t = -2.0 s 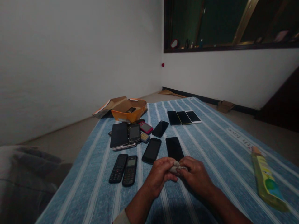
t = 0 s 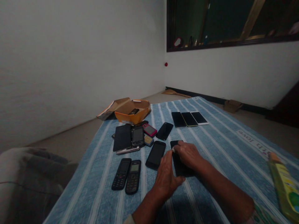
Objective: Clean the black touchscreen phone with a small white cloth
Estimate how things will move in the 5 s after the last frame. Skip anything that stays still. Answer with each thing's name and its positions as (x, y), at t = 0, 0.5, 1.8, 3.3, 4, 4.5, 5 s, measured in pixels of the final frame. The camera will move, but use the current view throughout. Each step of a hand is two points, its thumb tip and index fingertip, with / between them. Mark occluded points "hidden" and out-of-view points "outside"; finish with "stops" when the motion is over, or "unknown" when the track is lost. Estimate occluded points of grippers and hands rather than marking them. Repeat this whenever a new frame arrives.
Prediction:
black touchscreen phone: (179, 161) (178, 161) (181, 157) (181, 158) (182, 157) (181, 155) (180, 152)
small white cloth: (174, 149) (173, 149) (186, 170) (183, 153) (191, 169) (179, 173) (175, 167)
left hand: (184, 178)/(176, 150) (182, 179)/(175, 151) (179, 178)/(174, 151) (179, 176)/(176, 151) (178, 177)/(174, 151) (178, 175)/(173, 151) (174, 176)/(172, 150)
right hand: (179, 150)/(177, 152) (178, 151)/(175, 153) (191, 172)/(188, 176) (187, 153)/(187, 156) (196, 171)/(195, 174) (187, 177)/(182, 178) (179, 168)/(178, 169)

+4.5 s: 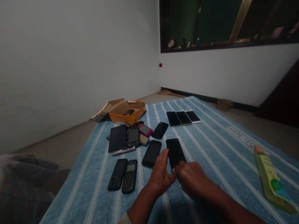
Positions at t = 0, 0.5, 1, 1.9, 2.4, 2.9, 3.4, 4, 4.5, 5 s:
black touchscreen phone: (176, 153) (175, 150) (173, 160) (177, 155) (176, 155) (177, 155) (176, 155) (175, 155) (175, 149) (175, 162)
small white cloth: (174, 170) (171, 165) (172, 151) (173, 134) (173, 135) (183, 157) (179, 168) (174, 170) (168, 161) hidden
left hand: (174, 173)/(169, 150) (169, 173)/(168, 149) (175, 172)/(169, 148) (175, 174)/(169, 150) (175, 174)/(168, 150) (175, 174)/(169, 150) (176, 173)/(171, 150) (174, 171)/(174, 152) (170, 172)/(171, 151) (168, 168)/(166, 148)
right hand: (182, 174)/(177, 175) (175, 165)/(174, 166) (171, 149)/(169, 150) (174, 137)/(175, 136) (175, 137)/(174, 137) (190, 161)/(187, 161) (186, 173)/(181, 173) (182, 175)/(177, 175) (174, 165)/(171, 163) (171, 148)/(170, 149)

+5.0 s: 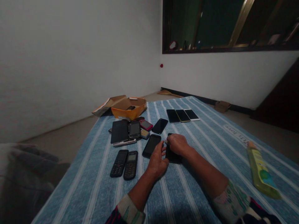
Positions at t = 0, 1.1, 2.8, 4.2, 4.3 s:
black touchscreen phone: (173, 155) (173, 146) (174, 155) (174, 155) (175, 152)
small white cloth: hidden (171, 161) (168, 137) (169, 140) (173, 138)
left hand: (166, 160)/(165, 142) (163, 149)/(165, 144) (182, 167)/(172, 146) (178, 165)/(176, 150) (179, 164)/(177, 149)
right hand: (170, 142)/(169, 143) (176, 162)/(173, 164) (171, 142)/(170, 143) (171, 142)/(171, 143) (176, 139)/(175, 141)

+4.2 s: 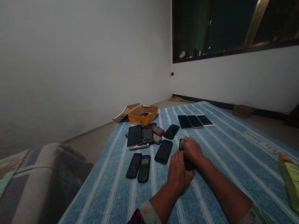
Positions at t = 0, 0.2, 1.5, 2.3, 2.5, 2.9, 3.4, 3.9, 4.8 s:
black touchscreen phone: (187, 160) (187, 157) (189, 144) (189, 147) (189, 145) (189, 156) (191, 153) (189, 153) (189, 157)
small white cloth: (181, 144) (185, 143) hidden (189, 162) (187, 156) (185, 151) (188, 139) (193, 152) (180, 140)
left hand: (191, 171)/(188, 155) (192, 170)/(189, 154) (192, 164)/(187, 148) (194, 168)/(188, 148) (192, 168)/(187, 147) (193, 165)/(187, 148) (194, 167)/(189, 150) (193, 168)/(188, 150) (191, 169)/(186, 150)
right hand: (183, 146)/(183, 148) (189, 144)/(187, 146) (184, 162)/(184, 163) (194, 167)/(194, 172) (186, 169)/(189, 172) (188, 154)/(184, 156) (193, 140)/(189, 141) (198, 155)/(194, 157) (183, 140)/(181, 142)

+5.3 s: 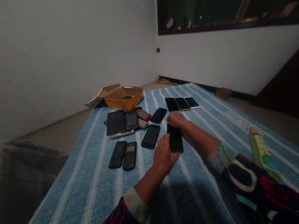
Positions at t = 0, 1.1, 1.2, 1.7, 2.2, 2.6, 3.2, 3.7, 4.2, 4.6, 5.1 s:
small white cloth: (168, 121) (179, 121) (179, 122) (176, 122) (175, 122) (175, 122) (168, 123) (171, 125) (172, 126) (175, 129) (183, 148)
left hand: (177, 152)/(172, 135) (177, 153)/(173, 137) (177, 153)/(172, 136) (168, 129)/(167, 119) (164, 127)/(165, 119) (166, 124)/(165, 121) (167, 124)/(166, 121) (165, 124)/(167, 121) (165, 134)/(168, 123) (166, 143)/(171, 125) (165, 146)/(171, 125)
right hand: (171, 122)/(169, 123) (182, 122)/(179, 124) (182, 123)/(179, 125) (179, 123)/(172, 122) (176, 123)/(171, 121) (175, 123)/(170, 119) (174, 122)/(170, 125) (176, 124)/(171, 126) (177, 125)/(173, 127) (180, 130)/(174, 133) (189, 148)/(183, 153)

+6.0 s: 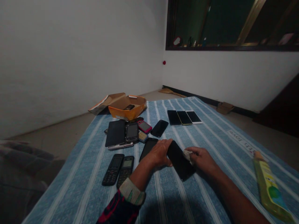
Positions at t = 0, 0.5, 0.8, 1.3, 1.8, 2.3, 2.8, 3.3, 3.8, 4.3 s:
black touchscreen phone: (180, 161) (182, 160) (181, 161) (178, 159) (179, 160) (176, 153) (179, 141) (180, 143) (177, 144) (187, 140)
small white cloth: (188, 154) (198, 162) (198, 164) (199, 163) (201, 165) (199, 159) (198, 140) (195, 139) (182, 141) hidden
left hand: (171, 167)/(175, 143) (173, 150)/(171, 141) (173, 143)/(171, 144) (169, 141)/(169, 143) (170, 142)/(168, 143) (166, 139)/(164, 139) (165, 139)/(166, 139) (166, 141)/(170, 140) stops
right hand: (190, 157)/(182, 153) (200, 162)/(194, 163) (197, 161)/(192, 160) (197, 158)/(193, 156) (198, 160)/(194, 160) (196, 154)/(193, 153) (198, 137)/(195, 134) (200, 139)/(193, 135) (186, 142)/(181, 141) (167, 141)/(164, 143)

